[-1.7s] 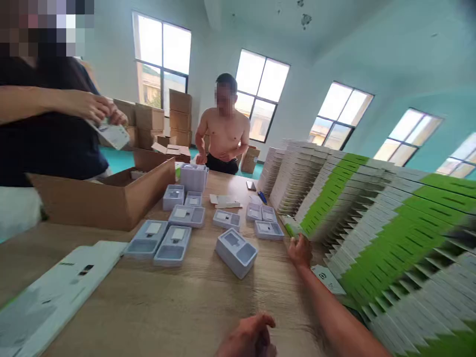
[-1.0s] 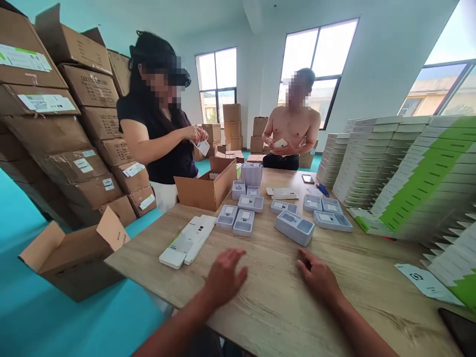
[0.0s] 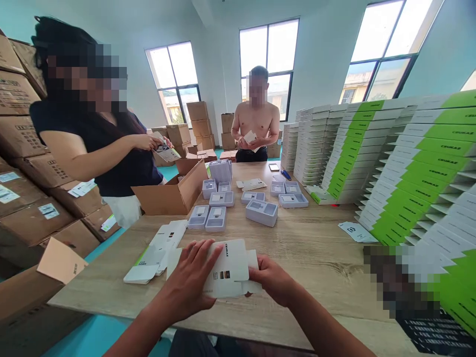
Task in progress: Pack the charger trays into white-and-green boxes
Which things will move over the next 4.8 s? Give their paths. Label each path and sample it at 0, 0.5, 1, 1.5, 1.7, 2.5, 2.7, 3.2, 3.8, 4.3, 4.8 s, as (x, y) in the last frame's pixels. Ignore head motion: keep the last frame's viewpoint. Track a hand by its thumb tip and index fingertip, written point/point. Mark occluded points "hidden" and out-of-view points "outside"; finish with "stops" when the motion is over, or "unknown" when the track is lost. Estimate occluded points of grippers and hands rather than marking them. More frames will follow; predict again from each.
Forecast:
white-and-green box: (219, 269) (245, 269) (246, 267) (255, 263) (261, 264) (261, 283) (262, 276) (263, 273) (266, 274) (265, 272) (267, 278)
left hand: (208, 290)/(223, 246) (241, 261)/(241, 259) (238, 249)/(247, 254) (256, 284)/(251, 232) (246, 291)/(267, 249) (253, 285)/(267, 285) (253, 282)/(259, 291) (250, 279)/(276, 268) (255, 284)/(263, 277) (250, 289)/(259, 282) (253, 294)/(258, 287)
right hand: (240, 268)/(235, 273) (263, 257)/(257, 272) (265, 263)/(257, 266) (296, 243)/(262, 252) (288, 245)/(265, 251) (267, 271)/(283, 295) (274, 278)/(279, 288) (296, 304)/(287, 265) (276, 275)/(273, 290) (277, 275)/(285, 283) (275, 278)/(272, 284)

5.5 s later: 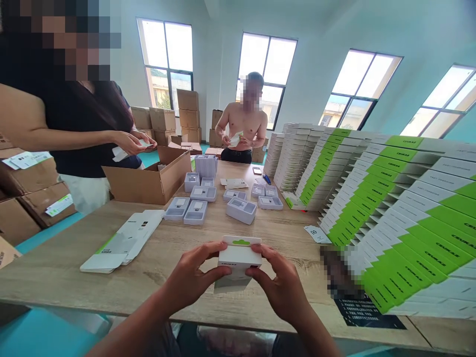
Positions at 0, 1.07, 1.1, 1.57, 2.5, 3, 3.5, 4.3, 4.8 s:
white-and-green box: (238, 261) (237, 251) (233, 240) (232, 235) (231, 225) (222, 221) (206, 215) (239, 238) (244, 290)
plastic charger tray: (196, 211) (196, 211) (196, 211) (196, 211) (196, 211) (196, 211) (211, 237) (252, 254) (244, 280)
small white printed card: (317, 234) (317, 234) (317, 234) (317, 234) (273, 242) hidden hidden hidden hidden
left hand: (226, 269)/(226, 247) (237, 247)/(240, 236) (238, 241)/(237, 230) unknown
right hand: (251, 268)/(250, 250) (301, 324)/(276, 304) outside/(279, 347) unknown

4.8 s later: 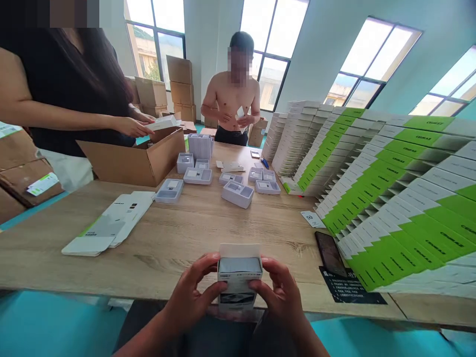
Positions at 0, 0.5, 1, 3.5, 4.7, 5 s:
white-and-green box: (239, 277) (244, 284) (243, 287) (286, 175) (293, 183) (293, 183)
white-and-green box: (112, 222) (112, 222) (112, 222) (112, 222) (195, 248) (191, 255)
plastic charger tray: (239, 266) (243, 280) hidden hidden hidden hidden
left hand: (219, 284)/(217, 259) (219, 287)/(234, 280) (225, 292)/(225, 287) unknown
right hand: (253, 284)/(257, 264) (262, 292)/(256, 289) (251, 295)/(251, 291) (285, 180)/(290, 179) (229, 233)/(214, 241) (235, 253)/(226, 261)

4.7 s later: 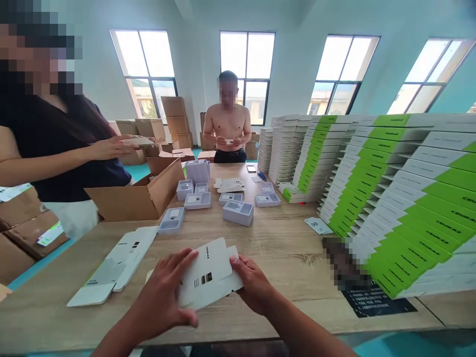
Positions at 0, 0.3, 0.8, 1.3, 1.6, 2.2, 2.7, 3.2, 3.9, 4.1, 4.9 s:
white-and-green box: (202, 276) (198, 285) (234, 283) (230, 287) (231, 283) (241, 273) (241, 287) (242, 284) (245, 264) (246, 262) (249, 271)
left hand: (196, 299)/(196, 256) (187, 295)/(215, 260) (231, 265)/(235, 270) (221, 256)/(233, 267) (236, 283)/(236, 254) (223, 295)/(246, 266) (227, 291)/(238, 268) (222, 288)/(240, 291) (231, 280)/(248, 258) (231, 277)/(237, 264) (228, 287)/(232, 276)
right hand: (228, 255)/(217, 266) (236, 276)/(230, 286) (258, 260)/(247, 273) (249, 272)/(238, 274) (248, 265)/(240, 274) (260, 257)/(235, 263) (239, 269)/(252, 290) (251, 271)/(254, 288) (252, 277)/(246, 268) (249, 269)/(244, 277) (250, 274)/(252, 264)

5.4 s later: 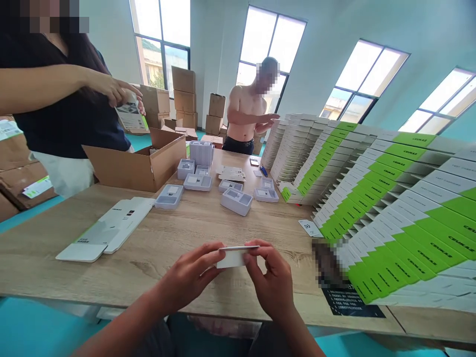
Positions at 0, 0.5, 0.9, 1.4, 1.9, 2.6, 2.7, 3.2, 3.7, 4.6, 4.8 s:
white-and-green box: (235, 257) (239, 255) (243, 274) (221, 222) (228, 224) (229, 223) (228, 222) (215, 214) (201, 207) (234, 235) (242, 255)
plastic charger tray: (169, 195) (169, 195) (169, 195) (169, 195) (169, 195) (169, 195) (169, 195) (169, 195) (191, 209) (245, 243) (244, 253)
small white printed card: (310, 228) (310, 228) (310, 228) (304, 222) (304, 224) (243, 236) (236, 228) hidden hidden hidden hidden
left hand: (219, 267)/(226, 257) (225, 259)/(223, 233) (231, 251)/(246, 246) (221, 224)/(221, 215) (222, 227)/(223, 219) (218, 227)/(221, 215) (216, 226)/(221, 215) (210, 219)/(209, 205) (202, 211)/(198, 200) (224, 239)/(229, 227) (230, 265)/(237, 247)
right hand: (246, 257)/(248, 256) (249, 262)/(253, 245) (257, 233)/(257, 233) (302, 226)/(305, 224) (305, 227)/(308, 225) (246, 231)/(247, 240) (238, 225)/(237, 233) (204, 230)/(205, 226) unknown

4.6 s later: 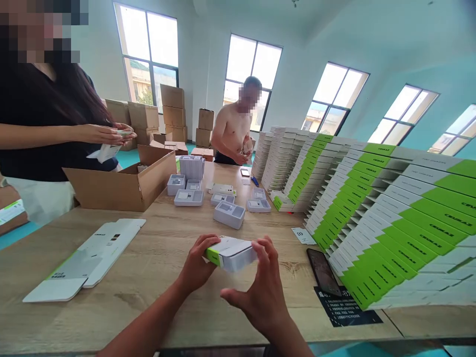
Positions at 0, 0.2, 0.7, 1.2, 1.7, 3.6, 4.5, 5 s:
white-and-green box: (229, 253) (239, 275) (238, 311) (238, 321) (240, 318) (276, 190) (283, 198) (283, 198)
white-and-green box: (87, 259) (87, 259) (87, 259) (87, 259) (87, 259) (87, 259) (116, 249) (186, 285)
plastic charger tray: (241, 260) (241, 271) (236, 309) hidden hidden hidden hidden hidden
left hand: (219, 258)/(223, 245) (226, 287)/(233, 266) (215, 327)/(229, 307) (217, 335)/(226, 335) (225, 315)/(235, 310) unknown
right hand: (229, 287)/(254, 250) (244, 288)/(264, 251) (250, 326)/(245, 311) (248, 340)/(248, 336) (250, 320)/(251, 320) (272, 196)/(276, 193) (212, 269)/(211, 267) (211, 290)/(204, 295)

